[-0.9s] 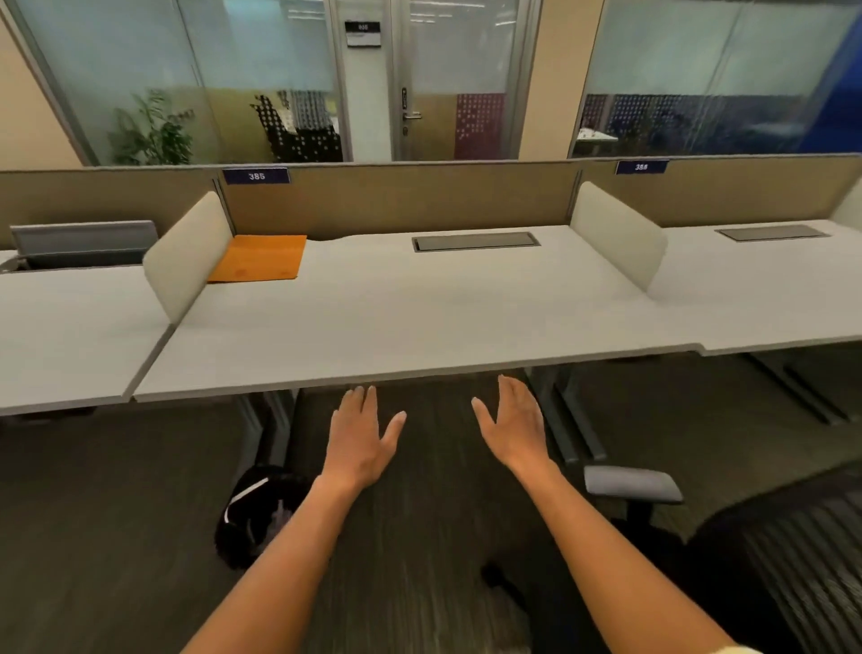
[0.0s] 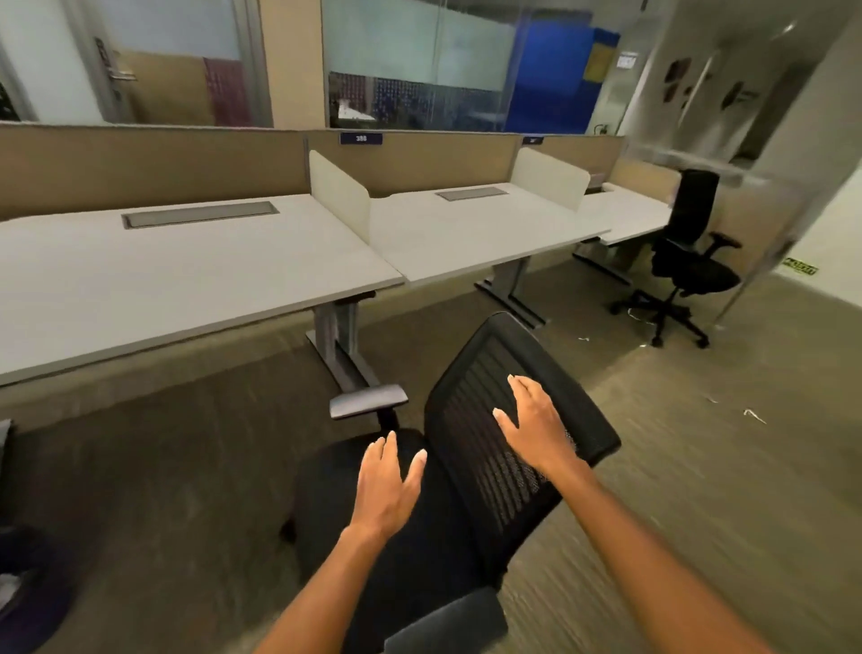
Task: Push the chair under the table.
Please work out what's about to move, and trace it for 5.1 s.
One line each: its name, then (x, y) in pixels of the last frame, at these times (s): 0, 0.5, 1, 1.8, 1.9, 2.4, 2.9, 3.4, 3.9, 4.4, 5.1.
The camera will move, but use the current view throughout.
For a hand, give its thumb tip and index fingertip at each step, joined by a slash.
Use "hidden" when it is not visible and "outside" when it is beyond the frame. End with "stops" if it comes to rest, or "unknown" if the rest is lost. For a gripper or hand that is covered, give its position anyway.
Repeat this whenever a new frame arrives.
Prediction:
black mesh-back office chair with grey armrests: (444, 492) (444, 492) (447, 482) (403, 487) (389, 494) (294, 494) (245, 489) (195, 453) (149, 417) (126, 375) (99, 350)
left hand: (420, 453)/(389, 431) (628, 405)/(564, 392) (618, 424)/(560, 396) (506, 451)/(469, 422) (488, 455)/(450, 430) (329, 507)/(321, 480) (214, 503)/(214, 482) (105, 467)/(117, 445) (30, 441)/(37, 411) (61, 376)/(42, 352) (73, 353)/(47, 319)
right hand: (497, 409)/(514, 377) (610, 379)/(573, 357) (565, 380)/(534, 363) (524, 438)/(489, 414) (514, 456)/(474, 427) (367, 476)/(356, 432) (292, 432)/(309, 420) (206, 411)/(254, 405) (149, 366)/(192, 362) (139, 326)/(168, 321) (121, 313)/(154, 294)

